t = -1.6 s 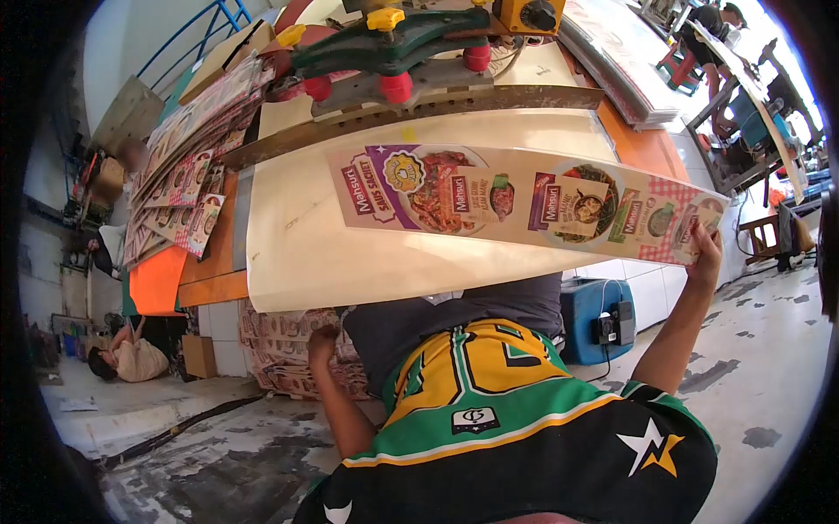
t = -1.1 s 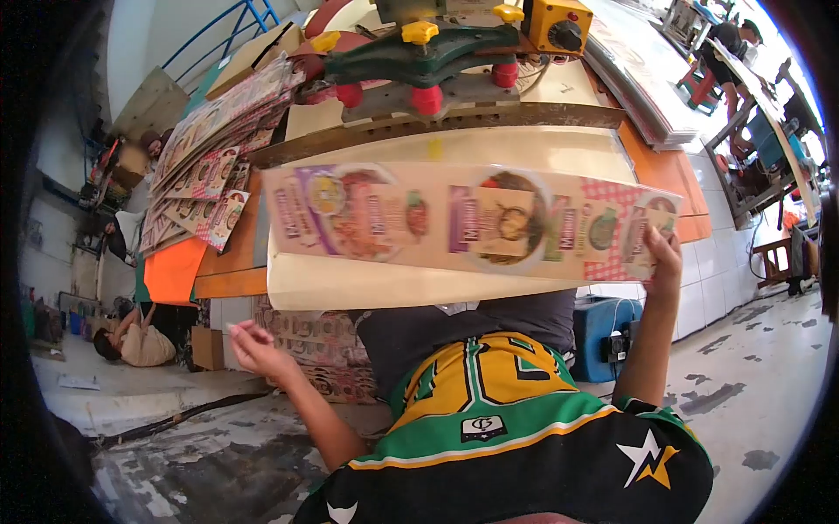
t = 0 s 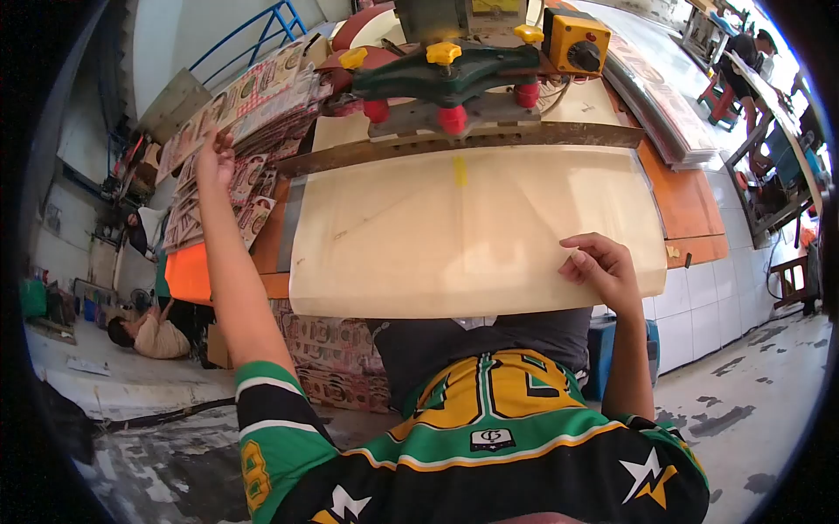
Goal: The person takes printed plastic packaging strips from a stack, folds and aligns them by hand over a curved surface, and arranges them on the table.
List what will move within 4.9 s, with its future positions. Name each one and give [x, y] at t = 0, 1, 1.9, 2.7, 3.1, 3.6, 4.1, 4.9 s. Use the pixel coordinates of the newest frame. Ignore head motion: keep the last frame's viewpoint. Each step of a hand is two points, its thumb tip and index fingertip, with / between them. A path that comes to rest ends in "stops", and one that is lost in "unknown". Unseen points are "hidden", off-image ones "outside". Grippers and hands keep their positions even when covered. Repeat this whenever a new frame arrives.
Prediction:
printed plastic packaging strip: [233, 105] [245, 122] hidden hidden hidden hidden hidden hidden
printed plastic packaging strip: [535, 56] [535, 56] [637, 73] [663, 74] [748, 144] [669, 107] [535, 303] [490, 210]
left hand: [214, 129]/[218, 130] [245, 133]/[250, 134] [346, 277]/[351, 281] [345, 274]/[352, 279] [353, 270]/[358, 275] [377, 285]/[406, 240] [256, 284]/[309, 250] [271, 248]/[273, 228]
right hand: [576, 253]/[566, 246] [583, 255]/[569, 250] [681, 145]/[693, 128] [709, 149]/[712, 140] [792, 252]/[792, 231] [784, 302]/[784, 275] [740, 320]/[737, 290] [682, 216]/[684, 175]

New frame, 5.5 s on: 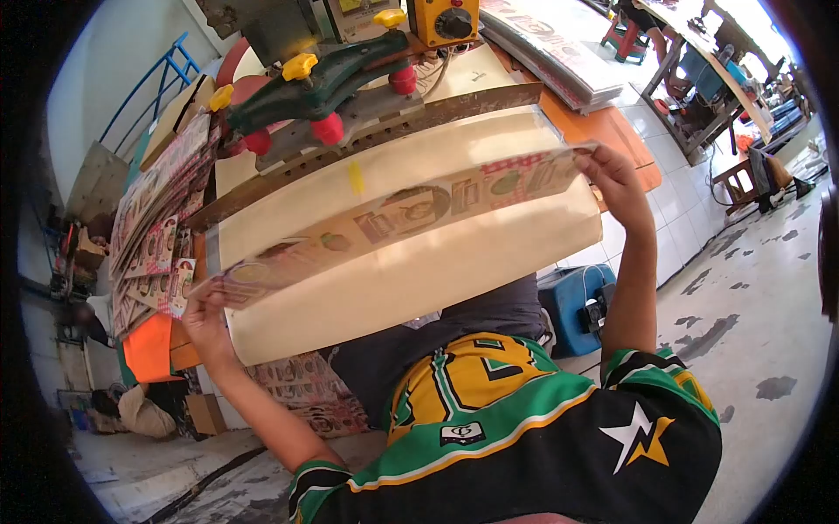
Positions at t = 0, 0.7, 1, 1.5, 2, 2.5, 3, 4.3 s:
printed plastic packaging strip: [397, 216] [397, 228] [405, 225] [414, 264] [402, 254] [403, 236] [425, 278] [416, 270]
left hand: [218, 295]/[215, 287] [199, 310]/[197, 304] [221, 294]/[224, 295] [198, 298]/[207, 280] [196, 296]/[206, 293] [203, 294]/[212, 288] [201, 288]/[211, 288] [213, 304]/[218, 284]
right hand: [581, 163]/[569, 153] [600, 170]/[591, 166] [588, 169]/[576, 167] [590, 155]/[566, 155] [567, 132]/[546, 143] [571, 143]/[562, 152] [581, 131]/[563, 140] [592, 172]/[576, 164]

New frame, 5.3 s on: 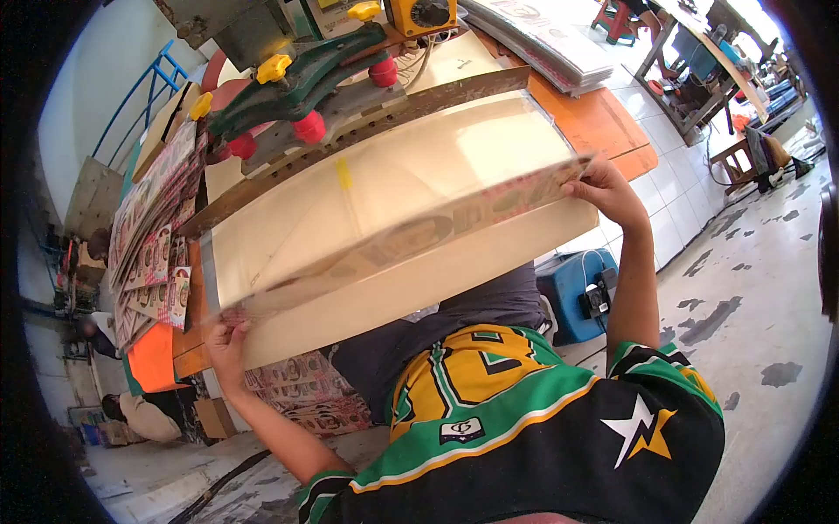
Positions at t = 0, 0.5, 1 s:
printed plastic packaging strip: [409, 240] [370, 190] [365, 177]
left hand: [239, 321]/[239, 317] [229, 268]/[225, 255] [228, 254]/[230, 244]
right hand: [566, 183]/[561, 180] [510, 132]/[510, 124] [504, 122]/[501, 116]

